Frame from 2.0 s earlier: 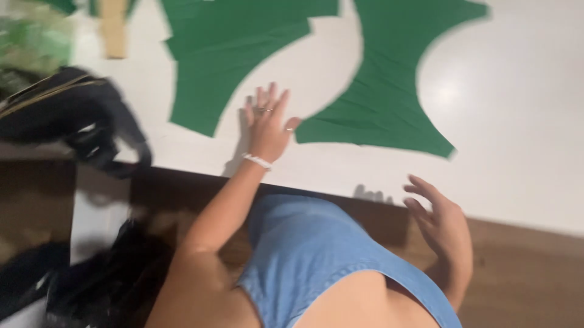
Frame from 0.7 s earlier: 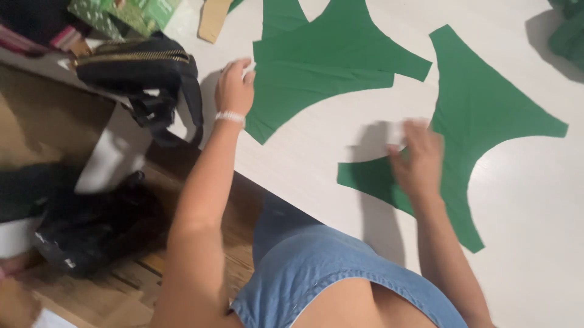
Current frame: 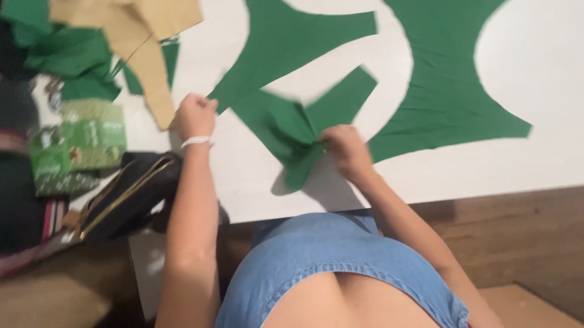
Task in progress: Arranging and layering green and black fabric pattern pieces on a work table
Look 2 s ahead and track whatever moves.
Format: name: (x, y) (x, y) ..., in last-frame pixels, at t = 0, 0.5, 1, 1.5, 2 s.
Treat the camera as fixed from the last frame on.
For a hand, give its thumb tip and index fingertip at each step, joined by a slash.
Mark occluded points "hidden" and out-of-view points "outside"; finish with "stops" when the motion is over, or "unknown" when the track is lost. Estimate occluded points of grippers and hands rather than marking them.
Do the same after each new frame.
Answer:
small green T-shaped fabric piece: (303, 129) (396, 101) (484, 74) stops
small green T-shaped fabric piece: (281, 44) (279, 36) (267, 55) (238, 68) (219, 69)
left hand: (213, 104)/(206, 106) (233, 88)/(225, 81) (265, 117)/(252, 108) (228, 130)/(216, 119) (219, 88)/(216, 76)

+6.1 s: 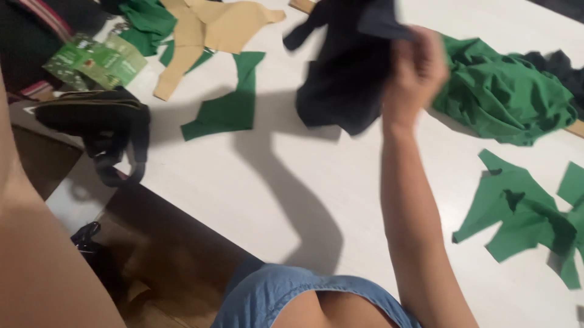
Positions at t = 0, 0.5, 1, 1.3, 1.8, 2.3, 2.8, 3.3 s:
large black fabric piece: (347, 68) (365, 145) (339, 210) (343, 201) (346, 189) (399, 100) (336, 184) (336, 193)
right hand: (401, 47)/(400, 37) (472, 181)/(471, 158) (418, 180)/(414, 184) (396, 206)/(401, 210) (466, 200)/(466, 185) unknown

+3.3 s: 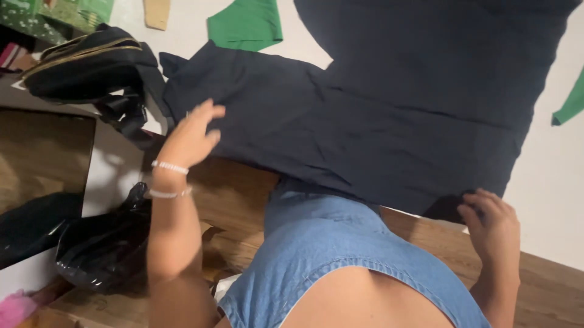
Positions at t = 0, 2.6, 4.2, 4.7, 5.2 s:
large green hourglass-shaped fabric piece: (572, 102) (572, 102) outside (528, 124) outside
small green T-shaped fabric piece: (248, 23) outside hidden outside outside
left hand: (216, 134)/(226, 112) outside outside unknown
right hand: (461, 207)/(463, 198) (436, 134)/(465, 108) outside outside outside

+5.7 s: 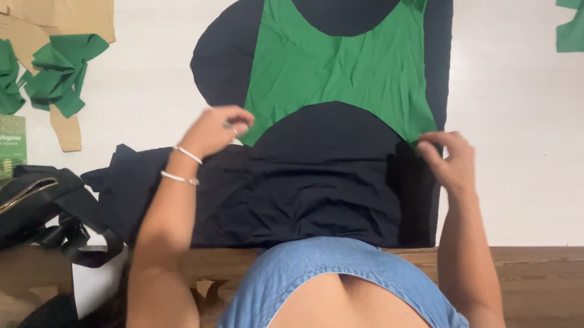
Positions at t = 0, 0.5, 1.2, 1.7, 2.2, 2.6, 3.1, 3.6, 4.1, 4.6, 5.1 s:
large green hourglass-shaped fabric piece: (338, 69) (333, 68) (337, 69) (331, 82) (338, 165) (335, 122) (331, 79) (334, 76) (339, 70) (336, 58) (341, 63)
left hand: (243, 123)/(253, 118) (278, 76)/(281, 51) (251, 128)/(239, 116) (239, 117)/(235, 119) (212, 108)/(207, 96) (246, 52)/(244, 51) (240, 5)/outside outside outside (223, 60)/(237, 50) (260, 125)/(268, 124)
right hand: (424, 141)/(423, 135) (376, 48)/(382, 18) (409, 126)/(409, 107) (439, 127)/(439, 122) (559, 99)/(558, 90) (443, 56)/(443, 47) (436, 9)/(440, 5) (431, 11)/(442, 5) outside (466, 61)/(464, 57) (419, 143)/(406, 136)

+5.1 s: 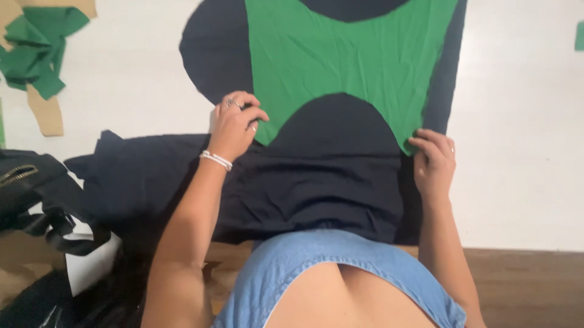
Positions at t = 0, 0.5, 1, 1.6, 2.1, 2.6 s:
large green hourglass-shaped fabric piece: (347, 56) (344, 67) (347, 69) (346, 75) (342, 82) (344, 77)
large black fabric piece: (324, 137) (324, 137) (324, 137) (324, 137) (338, 135) (337, 137)
left hand: (256, 120)/(265, 120) (269, 140)/(273, 141) (224, 43)/(230, 35) (249, 0)/outside (264, 1)/outside (216, 10)/outside
right hand: (423, 147)/(410, 140) (430, 146)/(418, 142) (436, 157)/(424, 143) (449, 68)/(457, 46) (424, 18)/outside (451, 12)/outside

